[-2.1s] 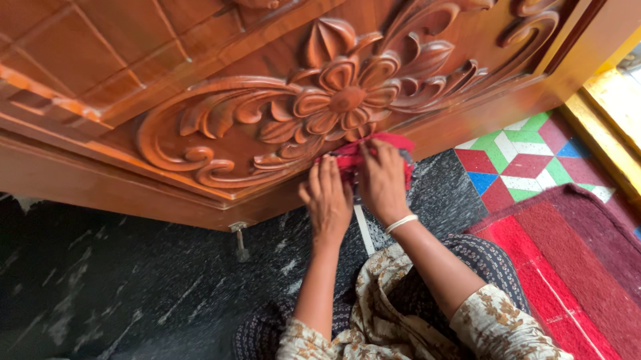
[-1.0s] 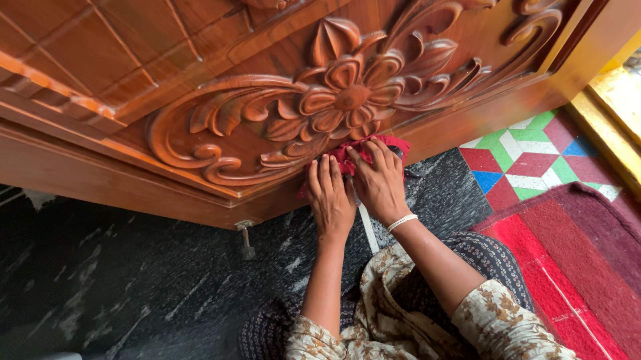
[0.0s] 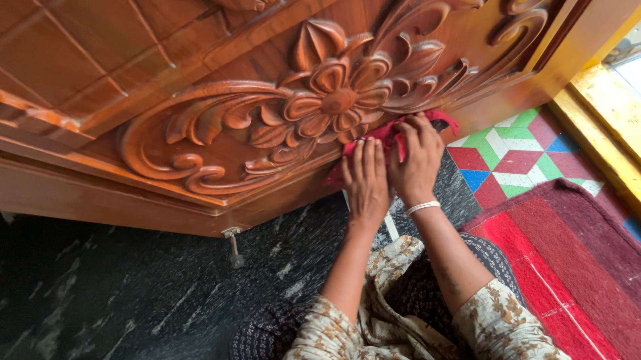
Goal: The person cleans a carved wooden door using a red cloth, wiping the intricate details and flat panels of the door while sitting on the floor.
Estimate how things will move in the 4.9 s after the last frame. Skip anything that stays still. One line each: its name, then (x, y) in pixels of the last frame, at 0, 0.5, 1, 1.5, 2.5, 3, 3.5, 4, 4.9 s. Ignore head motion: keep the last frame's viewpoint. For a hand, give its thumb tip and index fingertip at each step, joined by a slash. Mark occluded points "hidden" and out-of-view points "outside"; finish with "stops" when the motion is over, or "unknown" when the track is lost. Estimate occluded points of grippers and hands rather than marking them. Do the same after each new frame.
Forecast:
red patterned cloth: (391, 143) (336, 167) (385, 144) (374, 152) (394, 141) (332, 171) (376, 154) (385, 146) (385, 149)
left hand: (385, 173)/(376, 139) (332, 189)/(313, 165) (389, 166)/(373, 138) (372, 176)/(358, 146) (390, 164)/(381, 134) (332, 187)/(312, 162) (380, 174)/(361, 144) (376, 171)/(370, 138) (386, 173)/(370, 140)
right hand: (388, 142)/(398, 124) (340, 182)/(332, 156) (395, 142)/(393, 126) (375, 156)/(378, 134) (400, 138)/(405, 122) (337, 186)/(329, 157) (388, 150)/(385, 132) (388, 152)/(392, 129) (398, 144)/(394, 126)

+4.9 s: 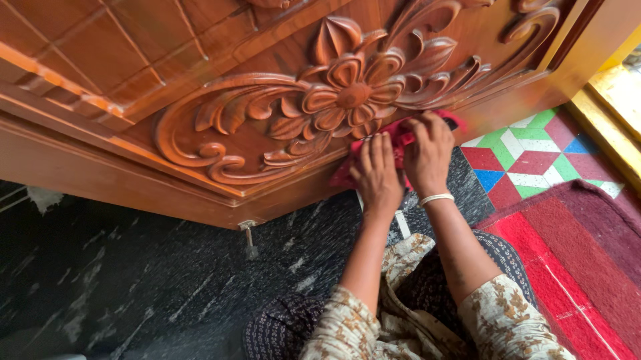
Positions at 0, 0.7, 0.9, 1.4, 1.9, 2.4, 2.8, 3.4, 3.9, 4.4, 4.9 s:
red patterned cloth: (398, 143) (344, 167) (350, 167) (414, 137) (375, 155) (364, 161) (422, 136) (353, 165) (404, 140) (387, 148) (355, 165)
left hand: (398, 167)/(383, 135) (340, 187)/(324, 156) (349, 180)/(330, 154) (406, 156)/(399, 125) (374, 179)/(359, 144) (364, 178)/(344, 149) (415, 152)/(410, 122) (352, 187)/(336, 153) (401, 159)/(391, 131) (380, 172)/(375, 139) (362, 183)/(338, 156)
right hand: (411, 139)/(407, 121) (352, 179)/(343, 151) (361, 173)/(351, 149) (424, 133)/(426, 114) (388, 165)/(380, 137) (379, 163)/(366, 142) (432, 135)/(432, 112) (361, 177)/(352, 147) (412, 142)/(412, 121) (393, 162)/(394, 132) (365, 179)/(355, 149)

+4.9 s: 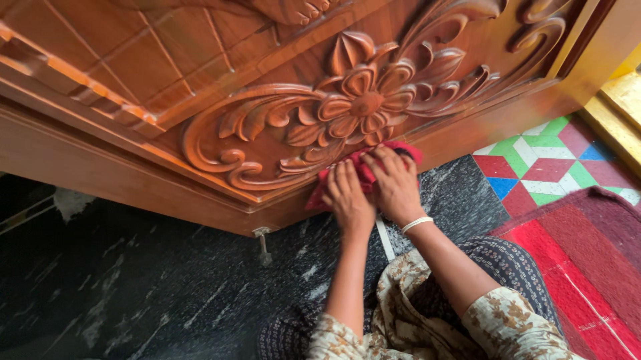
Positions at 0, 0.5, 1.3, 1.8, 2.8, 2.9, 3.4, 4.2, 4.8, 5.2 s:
red patterned cloth: (364, 170) (426, 138) (362, 169) (335, 177) (295, 195) (288, 199) (290, 202) (280, 206) (288, 208) (291, 210)
left hand: (371, 188)/(347, 162) (420, 160)/(414, 131) (368, 186)/(346, 158) (339, 194)/(321, 166) (303, 210)/(280, 182) (292, 209)/(271, 184) (296, 208)/(269, 187) (283, 211)/(258, 193) (285, 212)/(273, 190) (285, 212)/(276, 189)
right hand: (373, 184)/(363, 154) (429, 138)/(437, 119) (376, 176)/(364, 149) (341, 189)/(331, 161) (301, 205)/(291, 179) (290, 211)/(282, 184) (308, 205)/(288, 183) (300, 212)/(281, 187) (303, 213)/(297, 193) (310, 193)/(310, 186)

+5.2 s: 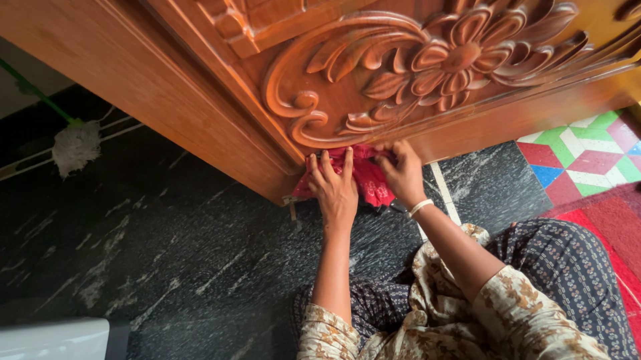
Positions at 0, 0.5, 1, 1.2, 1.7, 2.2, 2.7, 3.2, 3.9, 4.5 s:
red patterned cloth: (359, 173) (366, 172) (369, 171) (370, 170) (379, 165) (389, 157) (392, 159) (394, 158) (381, 169) (374, 163)
left hand: (351, 175)/(349, 148) (354, 174)/(349, 146) (356, 172)/(351, 145) (357, 172)/(352, 145) (367, 171)/(364, 145) (380, 165)/(373, 141) (392, 168)/(373, 143) (397, 161)/(375, 140) (338, 173)/(327, 170) (350, 165)/(328, 152)
right hand: (379, 159)/(382, 151) (394, 143)/(398, 139) (401, 146)/(393, 139) (394, 142)/(393, 133) (406, 127)/(416, 125) (427, 129)/(424, 124) (423, 143)/(413, 130) (407, 149)/(402, 127) (412, 143)/(411, 124) (399, 157)/(389, 134)

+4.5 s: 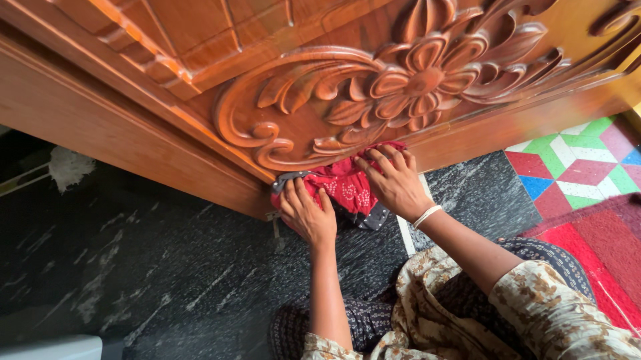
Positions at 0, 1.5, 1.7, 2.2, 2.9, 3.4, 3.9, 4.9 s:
red patterned cloth: (346, 187) (459, 149) (452, 152) (409, 165) (446, 154) (394, 173) (466, 146) (399, 172)
left hand: (322, 188)/(297, 177) (454, 167)/(446, 138) (448, 171)/(442, 142) (410, 173)/(395, 150) (443, 168)/(435, 143) (400, 179)/(383, 157) (466, 163)/(454, 138) (402, 176)/(384, 155)
right hand: (370, 180)/(358, 157) (461, 148)/(470, 128) (461, 156)/(464, 130) (411, 175)/(416, 141) (453, 152)/(457, 132) (402, 178)/(399, 149) (478, 135)/(481, 123) (402, 178)/(401, 147)

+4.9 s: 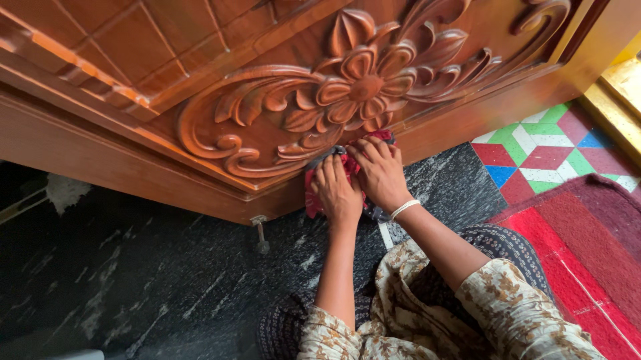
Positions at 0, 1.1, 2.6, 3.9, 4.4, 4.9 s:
red patterned cloth: (350, 168) (445, 122) (461, 124) (464, 119) (436, 131) (427, 134)
left hand: (355, 172)/(336, 154) (440, 139)/(437, 115) (454, 136)/(454, 103) (452, 134)/(455, 104) (418, 153)/(415, 123) (407, 156)/(404, 128)
right hand: (353, 174)/(347, 145) (449, 116)/(454, 105) (484, 93)/(488, 93) (502, 84)/(510, 76) (475, 102)/(499, 79) (468, 103)/(481, 89)

